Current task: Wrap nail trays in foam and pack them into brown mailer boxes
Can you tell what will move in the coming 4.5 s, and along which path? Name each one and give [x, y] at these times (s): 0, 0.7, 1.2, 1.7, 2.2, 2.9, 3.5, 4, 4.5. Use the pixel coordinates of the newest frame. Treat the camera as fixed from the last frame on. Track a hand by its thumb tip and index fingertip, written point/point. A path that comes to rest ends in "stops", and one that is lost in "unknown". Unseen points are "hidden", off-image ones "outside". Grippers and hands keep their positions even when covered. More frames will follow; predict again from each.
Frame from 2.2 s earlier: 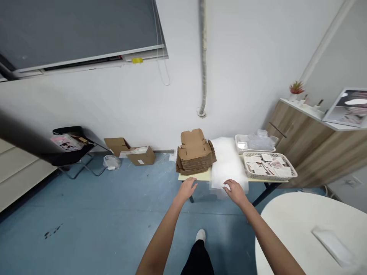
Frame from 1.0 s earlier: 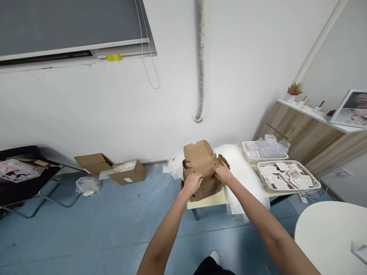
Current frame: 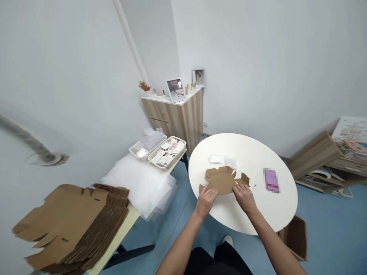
brown cardboard mailer box: [221, 181] [238, 184] [237, 182] [238, 180] [240, 180] [240, 181] [239, 180] [238, 179] [238, 177]
left hand: [214, 195]/[221, 193] [226, 203]/[227, 204] [230, 199]/[224, 190] [228, 197]/[225, 191] [222, 199]/[224, 194] [235, 206]/[237, 196] [238, 203]/[240, 199] [236, 200]/[240, 198] [234, 194]/[241, 182]
right hand: [236, 189]/[232, 193] [245, 208]/[243, 211] [242, 204]/[245, 200] [245, 204]/[246, 201] [251, 206]/[248, 204] [249, 204]/[245, 206] [249, 192]/[249, 190] [246, 178]/[246, 181] [246, 181]/[247, 185]

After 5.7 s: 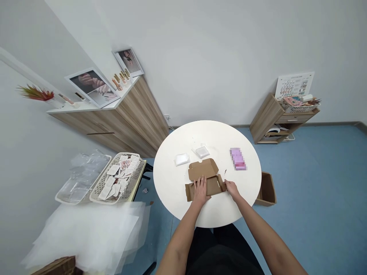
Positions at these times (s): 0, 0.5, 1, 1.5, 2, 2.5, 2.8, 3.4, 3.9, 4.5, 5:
brown cardboard mailer box: [205, 179] [204, 180] [204, 179] [204, 181] [203, 181] [204, 181] [204, 181] [204, 179] [202, 175] [202, 174] [201, 172]
foam-wrapped nail tray: [202, 152] [202, 152] [202, 152] [202, 152] [202, 152] [202, 152] [202, 152] [202, 152] [201, 150] [198, 151] [208, 176]
left hand: [209, 197]/[207, 176] [210, 198]/[207, 177] [210, 199]/[206, 177] [204, 200]/[200, 180] [184, 192]/[185, 195] [198, 191]/[197, 190] [194, 192]/[195, 186] [207, 197]/[201, 180] [206, 192]/[198, 175] [207, 191]/[198, 175] [206, 188]/[198, 174]
right hand: [224, 180]/[221, 186] [217, 186]/[219, 186] [217, 184]/[220, 182] [211, 201]/[204, 179] [212, 202]/[206, 178] [212, 201]/[206, 178] [211, 201]/[205, 178] [209, 197]/[204, 178] [200, 154]/[205, 150] [199, 156]/[200, 149] [209, 182]/[210, 175]

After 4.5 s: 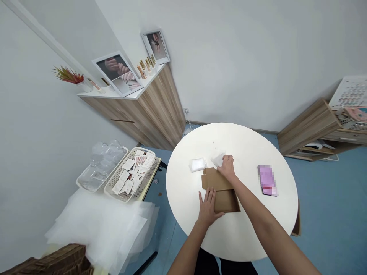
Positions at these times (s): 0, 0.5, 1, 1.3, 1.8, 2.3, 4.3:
foam-wrapped nail tray: [220, 160] [228, 194] [228, 198] [226, 201] stops
foam-wrapped nail tray: [198, 164] [198, 164] [198, 164] [198, 164] [199, 162] [195, 160] [216, 201]
left hand: [224, 212]/[216, 189] [223, 208]/[216, 188] [224, 210]/[217, 189] [211, 196]/[209, 183] [198, 169]/[200, 159] [192, 165]/[195, 157] unknown
right hand: [220, 167]/[222, 159] [228, 202]/[231, 195] [228, 206]/[227, 202] [228, 196]/[227, 194] [217, 183]/[215, 180] [212, 175]/[211, 168] [235, 176]/[232, 178]

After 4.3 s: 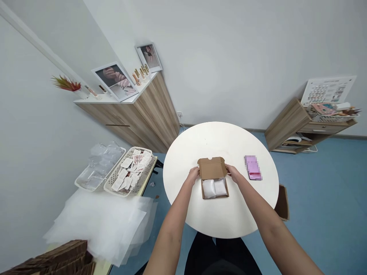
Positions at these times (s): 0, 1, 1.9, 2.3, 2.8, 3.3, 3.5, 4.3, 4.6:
brown cardboard mailer box: [213, 179] [218, 195] [216, 189] [213, 184] [212, 178] [214, 179] stops
right hand: [224, 165]/[222, 167] [231, 198]/[227, 187] [230, 197]/[224, 185] [226, 188]/[221, 181] [226, 180]/[221, 177] [226, 180]/[223, 179] [226, 179]/[223, 176] [228, 179]/[224, 175] [223, 188]/[221, 172]

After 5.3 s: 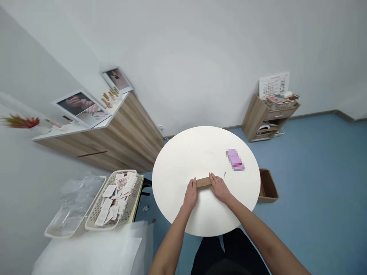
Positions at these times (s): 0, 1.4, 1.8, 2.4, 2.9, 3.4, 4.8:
brown cardboard mailer box: [204, 183] [271, 180] [262, 183] [260, 185] [260, 185] [275, 182] hidden
left hand: [195, 189]/[197, 178] [266, 185]/[265, 180] [258, 184]/[263, 181] [259, 186]/[263, 184] [258, 192]/[262, 191] [275, 192]/[274, 190] outside
right hand: [212, 186]/[208, 175] [275, 184]/[274, 181] [264, 184]/[263, 182] [263, 189]/[261, 186] [261, 191]/[259, 188] [279, 187]/[276, 188] [160, 266]/[158, 260]

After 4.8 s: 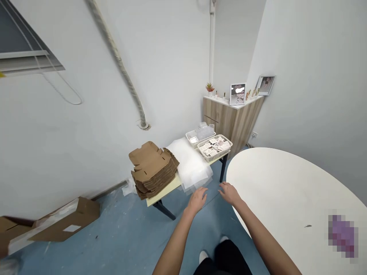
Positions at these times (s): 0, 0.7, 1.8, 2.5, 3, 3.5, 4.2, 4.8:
clear plastic case: hidden hidden [204, 129] [212, 139] [213, 148] [210, 146] [195, 146] [208, 143]
card of press-on nails: hidden hidden hidden hidden hidden hidden [203, 146] [211, 140]
left hand: [206, 195]/[209, 190] [203, 144]/[205, 142] [203, 130]/[203, 128] [210, 136]/[216, 137] [210, 145]/[216, 147] [207, 143]/[209, 145] [192, 141]/[193, 142] [206, 136]/[207, 137]
right hand: [220, 190]/[219, 187] [215, 147]/[214, 146] [208, 130]/[207, 129] [212, 141]/[212, 135] [217, 142]/[213, 143] [212, 138]/[211, 144] [204, 146]/[202, 147] [214, 137]/[214, 140]

